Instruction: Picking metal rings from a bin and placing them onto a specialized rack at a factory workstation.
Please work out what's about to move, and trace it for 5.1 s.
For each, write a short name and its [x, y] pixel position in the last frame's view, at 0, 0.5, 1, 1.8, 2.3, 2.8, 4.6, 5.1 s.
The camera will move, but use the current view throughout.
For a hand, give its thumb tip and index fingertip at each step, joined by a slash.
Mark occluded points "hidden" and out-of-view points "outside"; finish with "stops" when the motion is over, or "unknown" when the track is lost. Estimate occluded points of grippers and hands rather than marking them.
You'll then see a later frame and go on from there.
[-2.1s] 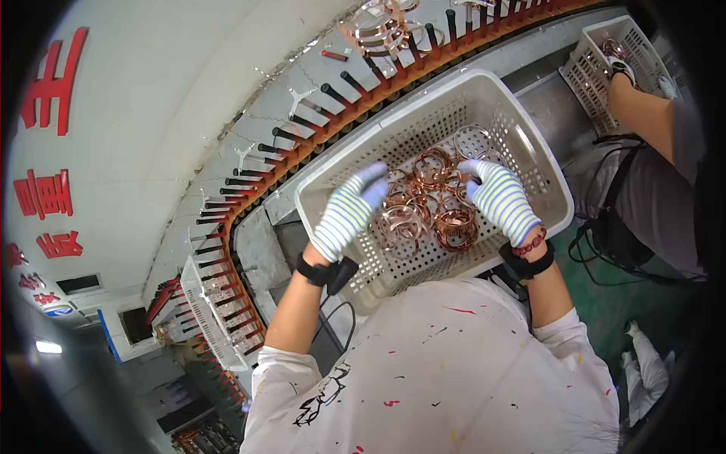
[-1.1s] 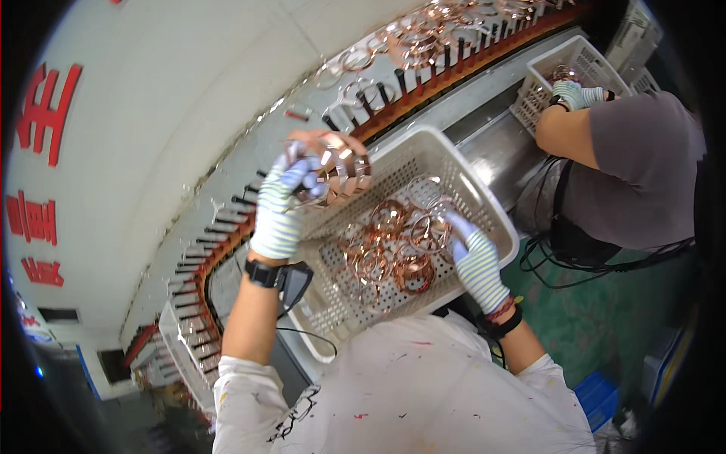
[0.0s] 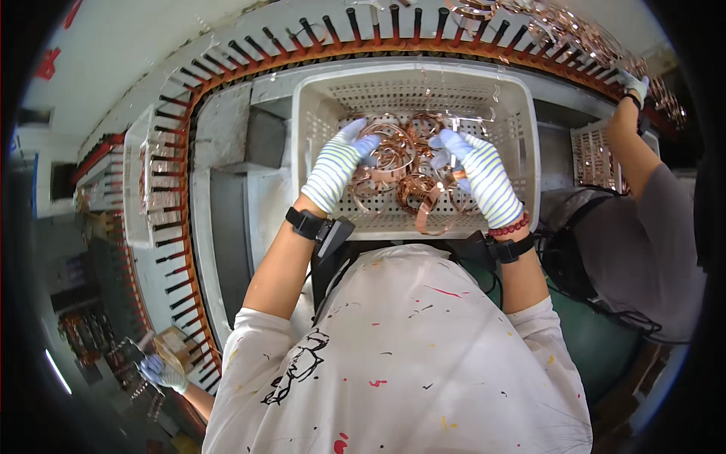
wire hanger: [456, 116] [348, 161] [286, 283] hidden hidden hidden hidden hidden
bunch of copper rings: hidden hidden hidden [328, 4] [258, 21] [418, 13] [576, 65] [584, 55]
left hand: [379, 142]/[367, 128] [374, 186]/[379, 171] [297, 285]/[300, 287] [290, 304]/[297, 315] [281, 238]/[289, 262] [329, 132]/[312, 113] [306, 128]/[297, 113] [310, 130]/[300, 115]
right hand: [449, 136]/[437, 148] [382, 204]/[377, 196] [430, 109]/[434, 107] outside/[378, 3] outside [432, 29]/[435, 21] [594, 87]/[600, 88] [594, 60]/[598, 51]

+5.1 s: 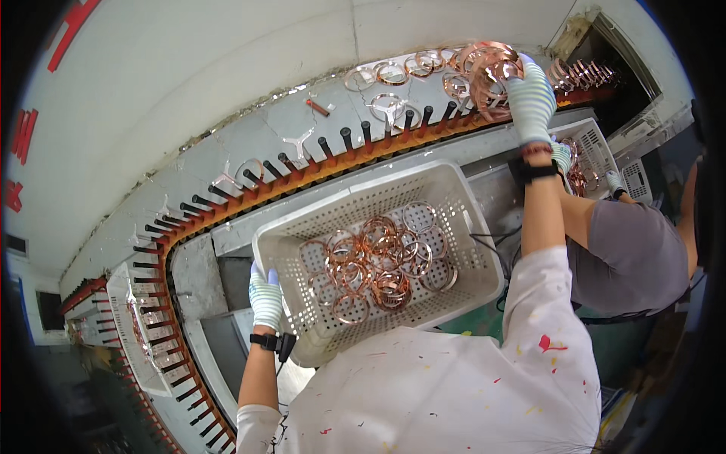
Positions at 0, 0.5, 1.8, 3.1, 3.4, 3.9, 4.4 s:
bunch of copper rings: [493, 79] [336, 262] [283, 302] [298, 269] [314, 298] [318, 283] [319, 282]
bunch of copper rings: hidden hidden hidden [367, 121] [367, 121] [328, 118] [458, 91]
left hand: [271, 275]/[257, 262] [322, 265]/[337, 238] [275, 319]/[279, 309] [274, 277]/[285, 279] [339, 315]/[333, 301] [320, 311]/[322, 299] [325, 318]/[325, 308]
right hand: [506, 77]/[507, 62] [352, 232]/[341, 205] [308, 324]/[315, 271] [347, 240]/[357, 207] [421, 109]/[408, 128] [358, 106]/[361, 97] [467, 86]/[472, 86]

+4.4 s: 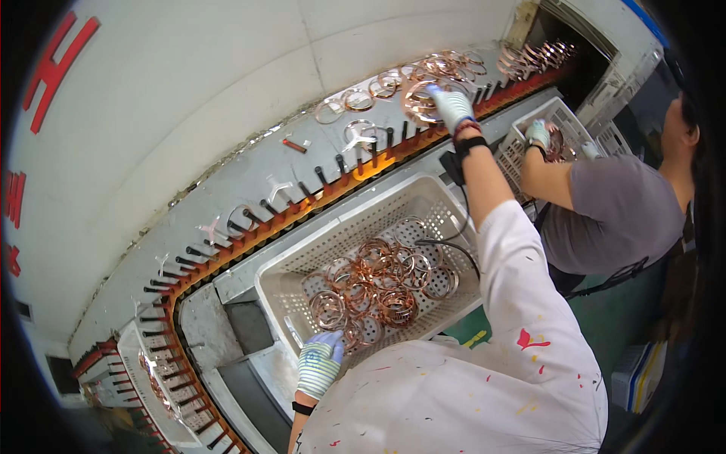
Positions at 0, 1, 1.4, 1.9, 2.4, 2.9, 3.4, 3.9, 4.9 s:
bunch of copper rings: [329, 311] [329, 296] [332, 294] [341, 278] [334, 301] [334, 301] [334, 301] hidden hidden
bunch of copper rings: [428, 102] [384, 245] [377, 248] [379, 233] [376, 251] stops
bunch of copper rings: hidden hidden hidden hidden [399, 104] [399, 104] [336, 114] [421, 210] [441, 91]
left hand: [341, 345]/[339, 336] [349, 324]/[341, 301] [361, 321]/[351, 303] [365, 305]/[360, 296] [403, 299]/[408, 284] [382, 315]/[383, 306] [311, 288]/[305, 262] [287, 257]/[276, 238] [294, 265]/[285, 255]
right hand: [436, 95]/[441, 94] [391, 247]/[388, 242] [393, 248]/[387, 227] [387, 233]/[384, 221] [387, 245]/[386, 239] [413, 107]/[406, 133] [348, 97]/[352, 88] [427, 195]/[418, 187] [461, 94]/[452, 85]

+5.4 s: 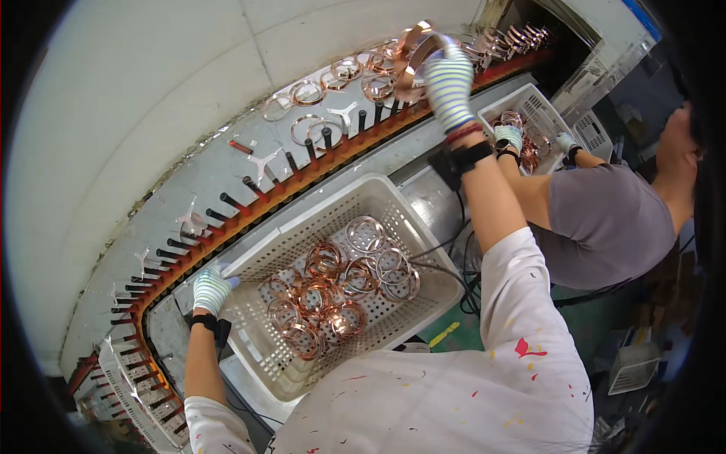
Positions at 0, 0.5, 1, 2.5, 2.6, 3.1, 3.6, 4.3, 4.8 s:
bunch of copper rings: [417, 62] [475, 53] [424, 78] [319, 317] [319, 317] [323, 320] [300, 316] [307, 311] [324, 273]
left hand: [237, 282]/[229, 267] [236, 283]/[228, 269] [238, 290]/[228, 273] [308, 359]/[316, 337] [311, 359]/[316, 336] [327, 367]/[323, 321] [276, 317]/[291, 297] [282, 308]/[298, 295] [271, 294]/[287, 280]
right hand: [426, 50]/[424, 41] [488, 54]/[493, 50] [428, 69]/[434, 73] [334, 291]/[326, 272] [329, 300]/[323, 284] [332, 305]/[327, 302] [329, 285]/[333, 248] [307, 286]/[303, 276] [326, 255]/[324, 246]

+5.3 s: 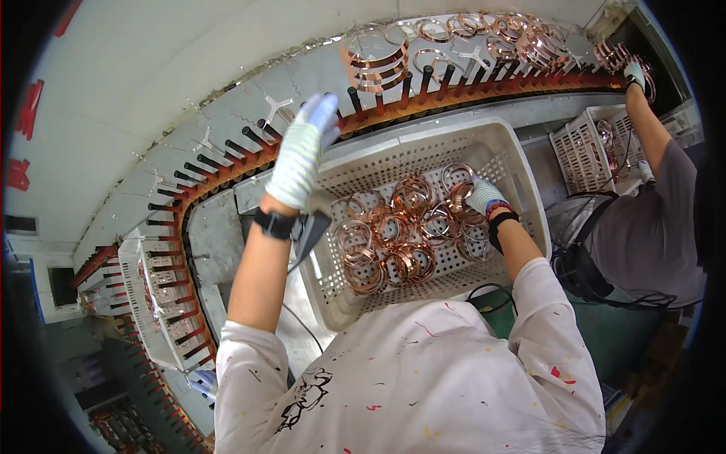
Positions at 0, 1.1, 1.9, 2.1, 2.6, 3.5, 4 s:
bunch of copper rings: [374, 59] outside [405, 281] [413, 269] [408, 271] stops
bunch of copper rings: hidden [463, 42] [405, 57] [401, 67] [417, 184] [397, 198] [397, 197]
silver ring: hidden hidden hidden hidden [357, 215] [323, 246] [331, 250]
left hand: [327, 100]/[325, 97] outside [406, 269]/[408, 259] [405, 257]/[407, 251] [371, 188]/[410, 211] [353, 196]/[377, 190] [358, 201]/[384, 193]
right hand: [470, 198]/[473, 177] [527, 232]/[537, 208] [429, 39]/[433, 46] [410, 43]/[416, 48] [435, 164]/[444, 172] [434, 173]/[434, 200] [436, 168]/[433, 184]

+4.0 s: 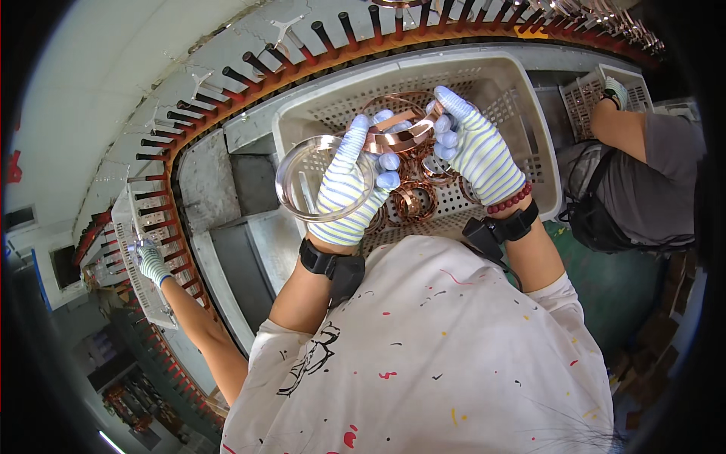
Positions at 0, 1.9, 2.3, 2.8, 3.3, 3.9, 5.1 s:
bunch of copper rings: [399, 123] [473, 88] [468, 129] hidden hidden hidden hidden
bunch of copper rings: hidden [223, 58] [166, 98] [376, 108] [411, 112] [432, 92] [453, 120]
bunch of copper rings: hidden outside outside outside outside outside [173, 100]
left hand: [356, 125]/[386, 118] [188, 69]/[213, 61] [152, 100]/[156, 99] [359, 93]/[371, 96] [398, 112]/[399, 115] [164, 106]/[194, 102] [172, 107]/[174, 99]
right hand: [444, 94]/[440, 112] [525, 110]/[510, 111] [455, 152]/[451, 156] [431, 90]/[420, 82] [421, 102]/[411, 97] [458, 77]/[432, 83] [477, 111]/[459, 117]

